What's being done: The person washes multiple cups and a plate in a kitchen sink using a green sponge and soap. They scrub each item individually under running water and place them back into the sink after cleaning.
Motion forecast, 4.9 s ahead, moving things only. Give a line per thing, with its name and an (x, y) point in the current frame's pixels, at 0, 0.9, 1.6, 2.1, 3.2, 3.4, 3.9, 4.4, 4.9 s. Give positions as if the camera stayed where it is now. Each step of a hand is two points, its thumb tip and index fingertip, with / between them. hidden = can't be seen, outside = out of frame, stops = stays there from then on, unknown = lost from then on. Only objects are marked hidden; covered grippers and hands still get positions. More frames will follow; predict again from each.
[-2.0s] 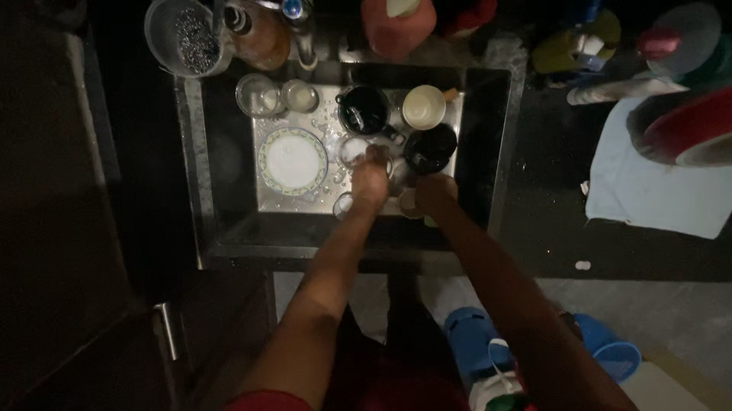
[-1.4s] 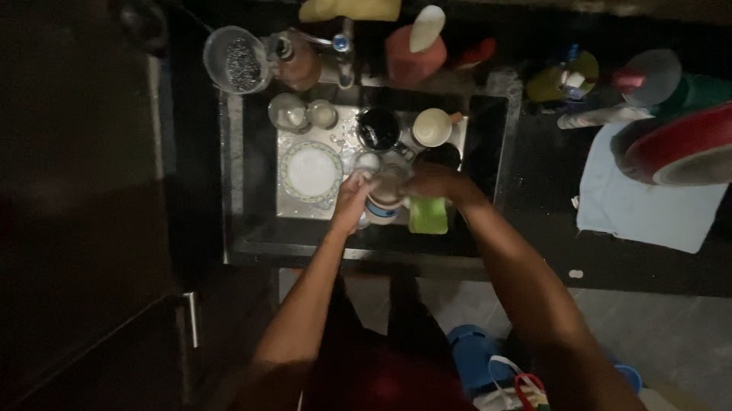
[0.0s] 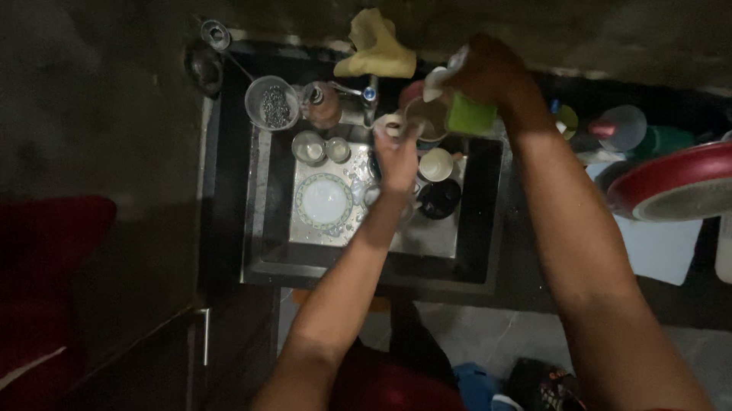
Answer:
green sponge: (470, 113) (480, 121) (408, 196) (404, 254) (387, 256) (413, 239) (402, 266) (420, 234) (411, 268)
beige mug with blue band: (424, 121) (428, 141) (388, 209) (381, 236) (374, 223) (382, 226) (382, 242) (388, 229) (386, 248)
left hand: (417, 115)/(399, 106) (416, 141)/(402, 130) (371, 175)/(405, 176) (366, 204)/(395, 210) (356, 200)/(366, 196) (358, 207)/(361, 201) (379, 210)/(387, 223) (360, 206)/(368, 197) (375, 221)/(397, 214)
right hand: (435, 78)/(454, 57) (441, 85)/(458, 75) (436, 221)/(421, 192) (410, 279)/(388, 248) (372, 273)/(375, 249) (390, 225)/(381, 214) (423, 292)/(410, 279) (420, 222)/(414, 201) (374, 278)/(383, 263)

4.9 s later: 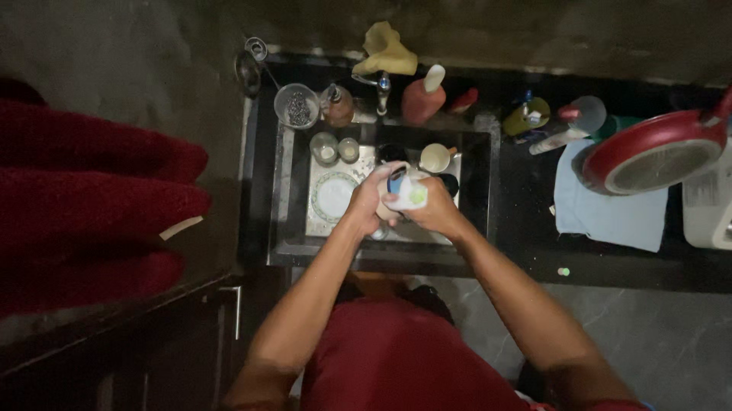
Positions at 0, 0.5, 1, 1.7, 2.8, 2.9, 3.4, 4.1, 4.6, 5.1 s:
green sponge: (414, 194) (457, 168) (399, 158) (416, 149) (426, 157) (427, 150) (431, 145) (423, 152) (417, 157) (423, 206)
beige mug with blue band: (395, 192) (394, 182) (409, 193) (388, 171) (397, 172) (405, 178) (405, 167) (423, 168) (393, 169) (404, 202)
left hand: (386, 170)/(402, 166) (394, 173)/(382, 155) (429, 207)/(391, 157) (367, 151)/(375, 140) (385, 155)/(386, 153) (391, 163)/(388, 159) (400, 162)/(384, 154) (421, 160)/(404, 142) (415, 186)/(403, 156) (413, 224)/(411, 180)
right hand: (387, 201)/(393, 194) (462, 156)/(470, 154) (389, 169)/(403, 162) (406, 160)/(414, 149) (425, 164)/(429, 146) (433, 151)/(431, 140) (435, 147)/(428, 147) (434, 156)/(427, 154) (419, 170)/(415, 150) (409, 203)/(403, 204)

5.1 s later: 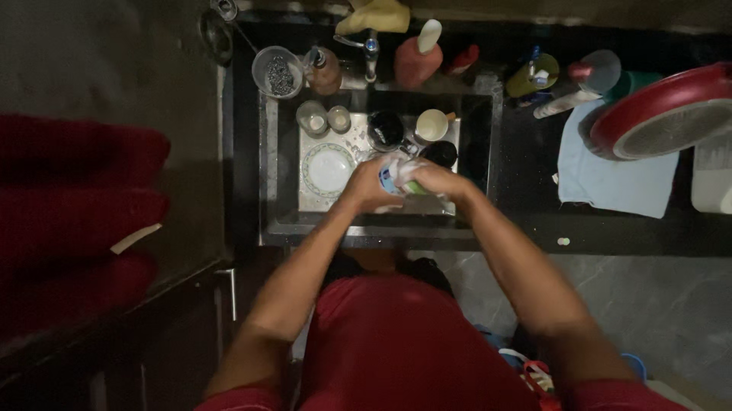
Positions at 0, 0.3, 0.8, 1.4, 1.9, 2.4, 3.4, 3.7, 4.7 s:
green sponge: (412, 183) (418, 169) (458, 164) (452, 170) (430, 168) (434, 158) (462, 62) (464, 70) (410, 163)
beige mug with blue band: (392, 177) (403, 181) (434, 196) (426, 197) stops
clear drinking glass: (372, 203) (372, 203) (372, 203) (374, 199) (375, 195) (369, 188) (411, 77) (409, 87) (377, 148)
left hand: (401, 203)/(398, 156) (421, 201)/(418, 158) (438, 186)/(437, 173) (400, 192)/(412, 171) (375, 204)/(379, 175) (378, 161)/(373, 164) (431, 84)/(407, 46) (431, 98)/(408, 55) (360, 130)/(375, 146)
right hand: (397, 180)/(391, 181) (407, 177)/(402, 169) (463, 161)/(458, 157) (463, 156)/(446, 155) (437, 160)/(431, 160) (444, 145)/(441, 143) (430, 29)/(444, 17) (431, 36)/(445, 24) (405, 168)/(419, 148)

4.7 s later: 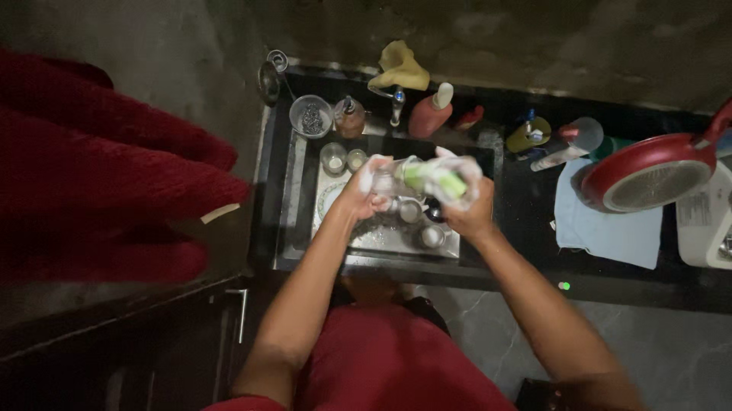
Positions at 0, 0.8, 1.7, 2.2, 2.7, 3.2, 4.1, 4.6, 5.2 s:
green sponge: (431, 178) (420, 184) (418, 195) (410, 199) (426, 191) (433, 192) (429, 192) (426, 203) (423, 174)
clear drinking glass: (395, 179) (404, 182) (410, 194) (414, 201) (419, 193) (425, 191) (419, 191) (420, 208) (407, 180)
left hand: (385, 159)/(397, 173) (400, 157)/(401, 176) (403, 170)/(412, 179) (410, 173)/(418, 194) (420, 173)/(417, 172) (414, 166)/(420, 174) (412, 166)/(411, 176) (433, 187)/(444, 188) (404, 155)/(414, 158)
right hand: (427, 182)/(439, 166) (436, 204)/(434, 186) (418, 211)/(420, 193) (435, 229)/(425, 226) (431, 184)/(425, 173) (440, 179)/(431, 174) (430, 194)/(428, 184) (427, 178)/(440, 183) (421, 180)/(435, 161)

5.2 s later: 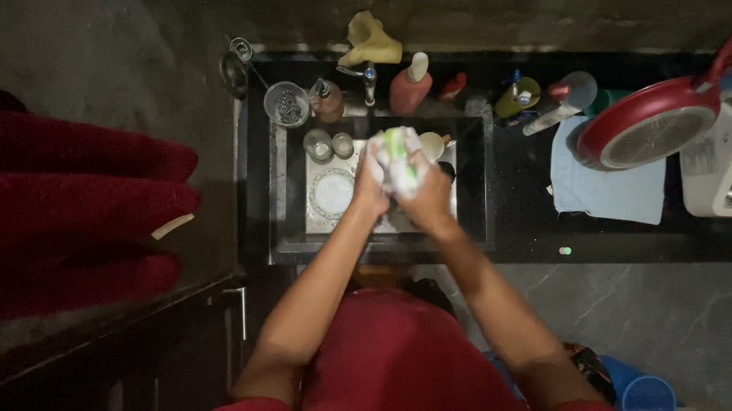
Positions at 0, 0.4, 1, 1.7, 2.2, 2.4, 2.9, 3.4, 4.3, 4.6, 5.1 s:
green sponge: (398, 156) (419, 173) (417, 192) (424, 183) (422, 191) (424, 190) (425, 188) (431, 189) (446, 171) (449, 95) (453, 90)
clear drinking glass: (387, 163) (395, 155) (400, 160) (369, 209) (381, 209) (391, 210) stops
small clear glass: (342, 145) (342, 145) (342, 145) (342, 145) (342, 145) (342, 145) (349, 145) (362, 166) (371, 182) (404, 109) (413, 97)
left hand: (378, 138)/(390, 140) (409, 155)/(400, 122) (427, 170)/(406, 138) (379, 203)/(372, 177) (391, 211)/(386, 195) (368, 177)/(353, 145) (357, 145)/(354, 131) (362, 172)/(363, 145) (385, 181)/(378, 171) (418, 122)/(410, 93) (426, 108)/(419, 82)
right hand: (396, 163)/(409, 142) (413, 138)/(399, 132) (420, 145)/(401, 144) (434, 177)/(425, 169) (430, 185)/(426, 181) (436, 183)/(431, 180) (435, 184)/(429, 181) (441, 184)/(437, 183) (452, 146)/(444, 140) (440, 75)/(438, 53) (436, 70)/(434, 47)

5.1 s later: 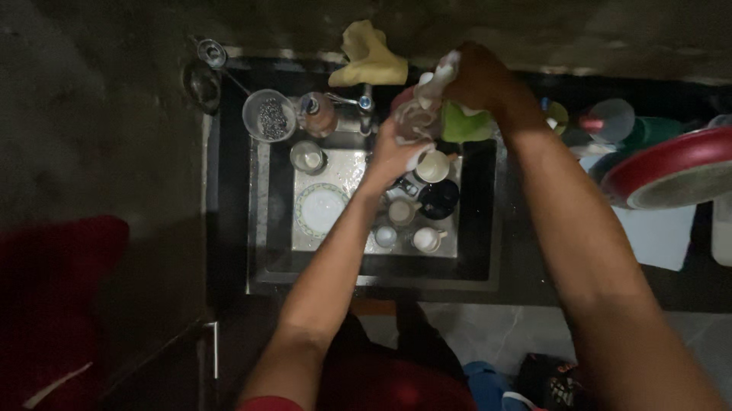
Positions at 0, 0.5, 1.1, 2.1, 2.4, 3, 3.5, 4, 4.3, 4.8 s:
green sponge: (467, 122) (466, 118) (467, 122) (465, 125) (466, 125) (466, 132) (471, 138) (424, 225) (403, 232) (403, 237)
small clear glass: (416, 122) (417, 117) (418, 121) (419, 122) (419, 122) (417, 123) (406, 157) (373, 222) (375, 225) (384, 239)
left hand: (431, 145)/(425, 111) (437, 138)/(423, 87) (442, 139)/(431, 94) (439, 143)/(431, 105) (438, 146)/(431, 107) (438, 140)/(432, 109) (419, 183)/(416, 140) (383, 228)/(397, 195) (384, 233)/(399, 207) (391, 227)/(383, 216)
right hand: (447, 97)/(447, 67) (442, 96)/(442, 64) (438, 103)/(438, 67) (433, 109)/(435, 72) (431, 113)/(435, 74) (425, 115)/(430, 74) (451, 111)/(447, 73) (442, 240)/(432, 214) (421, 244)/(406, 223) (407, 201)/(403, 208)

